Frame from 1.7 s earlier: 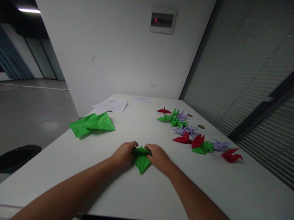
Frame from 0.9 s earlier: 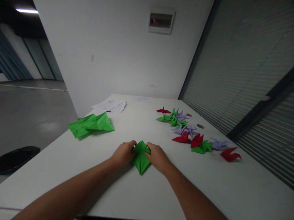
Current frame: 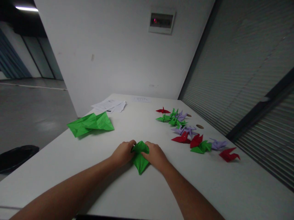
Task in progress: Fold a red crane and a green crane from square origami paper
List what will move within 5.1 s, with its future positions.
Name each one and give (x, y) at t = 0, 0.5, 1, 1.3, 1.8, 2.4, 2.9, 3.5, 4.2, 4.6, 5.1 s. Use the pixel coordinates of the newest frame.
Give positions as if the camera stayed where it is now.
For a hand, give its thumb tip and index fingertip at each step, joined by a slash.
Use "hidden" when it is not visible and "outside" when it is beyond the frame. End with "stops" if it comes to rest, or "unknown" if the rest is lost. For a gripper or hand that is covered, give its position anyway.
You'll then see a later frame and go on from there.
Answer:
left hand: (133, 152)/(136, 148) (134, 152)/(136, 148) (133, 152)/(136, 147) (133, 152)/(135, 148) (133, 152)/(136, 149) (134, 154)/(136, 152) (133, 154)/(137, 152) (134, 154)/(138, 149) (134, 154)/(137, 151) (134, 154)/(136, 152) (137, 163)/(139, 149)
right hand: (143, 153)/(143, 149) (147, 153)/(146, 149) (147, 154)/(146, 151) (153, 161)/(145, 156) (149, 160)/(147, 159) (148, 162)/(147, 162) (146, 161)/(148, 161) (145, 159)/(148, 161) (139, 169)/(143, 152) (137, 172)/(142, 139) (138, 171)/(142, 140)

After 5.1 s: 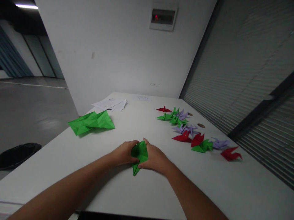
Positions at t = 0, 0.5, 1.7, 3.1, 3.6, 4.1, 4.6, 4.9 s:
left hand: (137, 161)/(140, 147) (137, 167)/(143, 142) (138, 172)/(141, 138) (139, 168)/(140, 137) (135, 153)/(138, 145) (133, 151)/(139, 150) (135, 155)/(139, 154) (136, 157)/(141, 156)
right hand: (139, 169)/(143, 138) (140, 164)/(142, 139) (146, 145)/(149, 150) (146, 156)/(149, 156) stops

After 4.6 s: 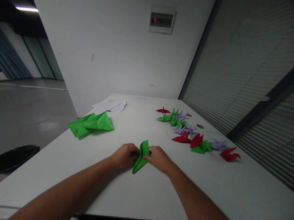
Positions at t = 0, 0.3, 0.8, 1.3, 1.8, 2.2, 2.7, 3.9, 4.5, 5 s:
partly folded green origami crane: (142, 156) (142, 156) (142, 156) (142, 156) (142, 157) (146, 159) (142, 160) (137, 165) (140, 167) (141, 160)
left hand: (135, 157)/(139, 155) (136, 158)/(141, 158) (136, 162)/(142, 158) (136, 165)/(140, 154) (136, 166)/(142, 154) (136, 158)/(140, 153) (136, 154)/(137, 154) (140, 153)/(139, 155) (138, 155)/(138, 154) (135, 156)/(137, 153)

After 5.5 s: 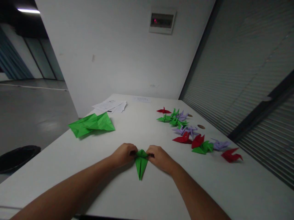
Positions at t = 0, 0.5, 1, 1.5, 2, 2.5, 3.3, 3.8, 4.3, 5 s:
partly folded green origami crane: (142, 162) (142, 162) (141, 162) (141, 159) (141, 158) (141, 160) (142, 159) (140, 150) (137, 149) (136, 149)
left hand: (132, 155)/(135, 157) (133, 156)/(137, 160) (133, 156)/(137, 160) (133, 154)/(135, 152) (135, 155)/(141, 155) (136, 156)/(139, 157) (138, 157)/(140, 156) (141, 149)/(138, 142) (140, 148)/(137, 145) (139, 148)/(135, 144)
right hand: (148, 157)/(147, 160) (149, 158)/(143, 160) (149, 158)/(143, 160) (148, 158)/(143, 152) (148, 160)/(144, 138) (147, 162)/(142, 158) (145, 156)/(144, 146) (144, 149)/(145, 140) (143, 146)/(142, 145) (142, 148)/(140, 147)

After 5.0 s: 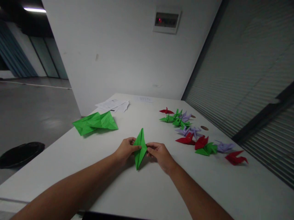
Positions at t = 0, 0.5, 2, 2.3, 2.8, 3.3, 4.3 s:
partly folded green origami crane: (140, 149) (142, 149) (146, 147) (144, 150) (145, 150) (140, 149) (141, 150)
right hand: (146, 148)/(144, 146) (146, 149)/(148, 148) (147, 147)/(150, 148) (146, 149)/(150, 150) (147, 148)/(152, 151) (144, 150)/(142, 151) (146, 152)/(149, 141)

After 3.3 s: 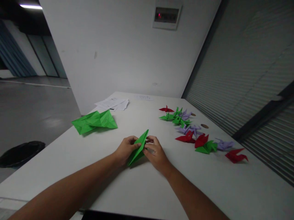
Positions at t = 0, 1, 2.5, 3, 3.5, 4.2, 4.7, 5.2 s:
partly folded green origami crane: (139, 148) (140, 148) (141, 147) (143, 148) (147, 146) (141, 148) (142, 145) (141, 144)
left hand: (143, 144)/(140, 144) (143, 145)/(141, 144) (142, 146)/(139, 141) (144, 149)/(142, 137) (141, 145)/(145, 148) (143, 147)/(139, 136) (142, 145)/(137, 139) (142, 145)/(137, 139)
right hand: (143, 149)/(141, 150) (145, 150)/(148, 140) (142, 157)/(145, 146) (146, 148)/(149, 142) (146, 147)/(149, 144) (146, 151)/(144, 145) (141, 158)/(139, 146) (142, 156)/(139, 144)

